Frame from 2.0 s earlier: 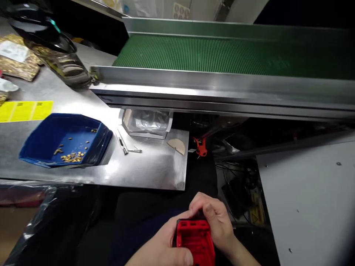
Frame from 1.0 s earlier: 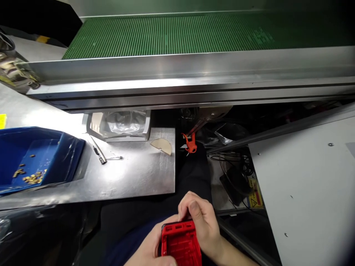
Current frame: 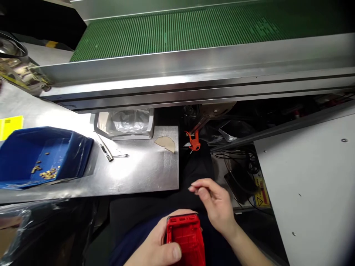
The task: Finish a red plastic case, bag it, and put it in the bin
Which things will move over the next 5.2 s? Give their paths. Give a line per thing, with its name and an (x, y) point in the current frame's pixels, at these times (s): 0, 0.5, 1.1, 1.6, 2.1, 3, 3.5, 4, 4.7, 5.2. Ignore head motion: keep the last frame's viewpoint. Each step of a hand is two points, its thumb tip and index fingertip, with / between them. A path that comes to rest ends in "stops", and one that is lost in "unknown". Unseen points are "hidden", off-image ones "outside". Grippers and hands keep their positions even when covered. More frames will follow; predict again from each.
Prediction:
red plastic case with black trim: (186, 240) (181, 244) (162, 259) (160, 257) outside (154, 265) (159, 259) (163, 256) (159, 264) (165, 264)
small metal nail clipper: (121, 155) (121, 155) (121, 155) (121, 155) (137, 159) (157, 197) (156, 235) (156, 227) (146, 236) (161, 176)
left hand: (178, 251)/(192, 216) (173, 258)/(189, 217) outside/(170, 215) outside/(164, 213) outside/(154, 220) outside/(161, 215) outside/(166, 212) (155, 258)/(166, 211) (150, 265)/(168, 215) outside/(167, 210)
right hand: (202, 191)/(192, 194) (199, 193)/(192, 199) (161, 178)/(155, 177) (146, 160)/(146, 159) (134, 161)/(136, 155) (158, 201)/(153, 194) (165, 243)/(158, 235) (168, 229)/(158, 228) (163, 238)/(152, 232) (166, 178)/(163, 173)

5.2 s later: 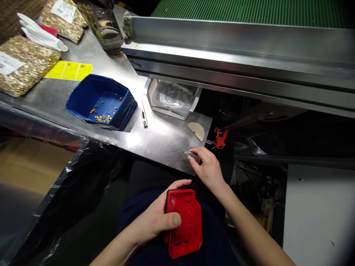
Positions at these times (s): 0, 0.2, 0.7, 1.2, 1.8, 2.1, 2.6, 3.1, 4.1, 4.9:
red plastic case with black trim: (185, 223) (183, 223) (180, 197) (183, 199) (185, 201) (179, 202) (181, 206) (187, 198) (188, 199) (187, 196)
small metal nail clipper: (189, 154) (178, 149) stops
left hand: (180, 219)/(188, 184) (174, 221)/(186, 185) (171, 176)/(176, 168) (172, 169)/(183, 162) (178, 189)/(182, 163) (164, 180)/(184, 173) (170, 174)/(186, 177) (177, 180)/(186, 173) (186, 195)/(195, 191) (187, 209)/(194, 191)
right hand: (191, 157)/(189, 152) (181, 155)/(181, 147) (185, 220)/(184, 216) (187, 228)/(184, 221) (193, 217)/(186, 225) (193, 219)/(183, 223) (191, 227)/(187, 228) (188, 220)/(186, 220) (186, 208)/(181, 206) (183, 209)/(178, 208)

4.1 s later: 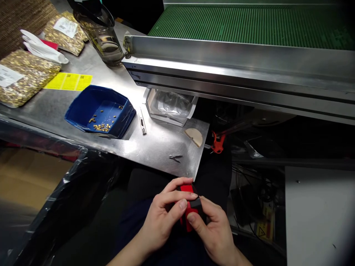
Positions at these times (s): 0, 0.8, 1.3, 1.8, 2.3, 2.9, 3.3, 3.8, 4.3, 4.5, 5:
red plastic case with black trim: (189, 206) (188, 203) (186, 195) (183, 192) (183, 190) (185, 190) (185, 191) (186, 206) (186, 207) (187, 207) (188, 210)
left hand: (187, 202)/(196, 198) (189, 217)/(195, 198) (188, 215)/(196, 192) (185, 208)/(194, 188) (183, 207)/(195, 187) (184, 205)/(196, 185) (186, 205)/(194, 184) (190, 220)/(195, 197) (189, 220)/(194, 197) (190, 220)/(194, 197) (188, 201)/(194, 201)
right hand: (187, 216)/(182, 214) (184, 217)/(180, 216) (192, 210)/(190, 212) (191, 208)/(189, 195) (191, 205)/(188, 198) (192, 206)/(190, 200) (196, 199)/(197, 188) (200, 213)/(192, 216) (200, 216)/(191, 218) (204, 215)/(199, 215) (185, 221)/(186, 226)

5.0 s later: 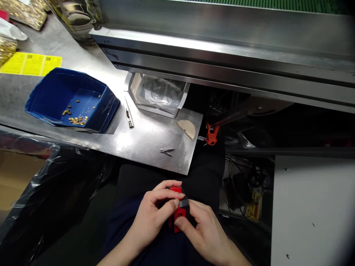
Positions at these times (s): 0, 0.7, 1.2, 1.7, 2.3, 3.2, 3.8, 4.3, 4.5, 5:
red plastic case with black trim: (179, 208) (178, 210) (177, 206) (176, 204) (176, 205) (175, 206) (166, 191) (176, 193) (175, 198) (174, 192)
left hand: (179, 199)/(185, 198) (177, 204)/(181, 197) (178, 202)/(172, 171) (176, 196)/(176, 173) (172, 194)/(173, 168) (174, 190)/(185, 187) (161, 173)/(172, 172) (171, 182)/(181, 174) (174, 177)/(182, 178) (174, 179)/(177, 171)
right hand: (175, 220)/(177, 224) (188, 203)/(184, 211) (189, 203)/(188, 210) (190, 198)/(185, 196) (188, 190)/(184, 193) (186, 192)/(184, 190) (176, 203)/(178, 203) (179, 190)/(172, 190) (177, 195)/(171, 197) (182, 180)/(178, 196)

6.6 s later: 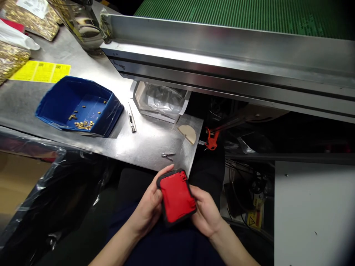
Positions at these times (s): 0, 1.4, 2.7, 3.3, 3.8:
red plastic case with black trim: (177, 197) (151, 237) stops
beige semicircular pad: (188, 133) (167, 241) (155, 249) (157, 237) (162, 239)
left hand: (158, 188)/(168, 167) (151, 195)/(165, 200) (148, 197)/(162, 203) stops

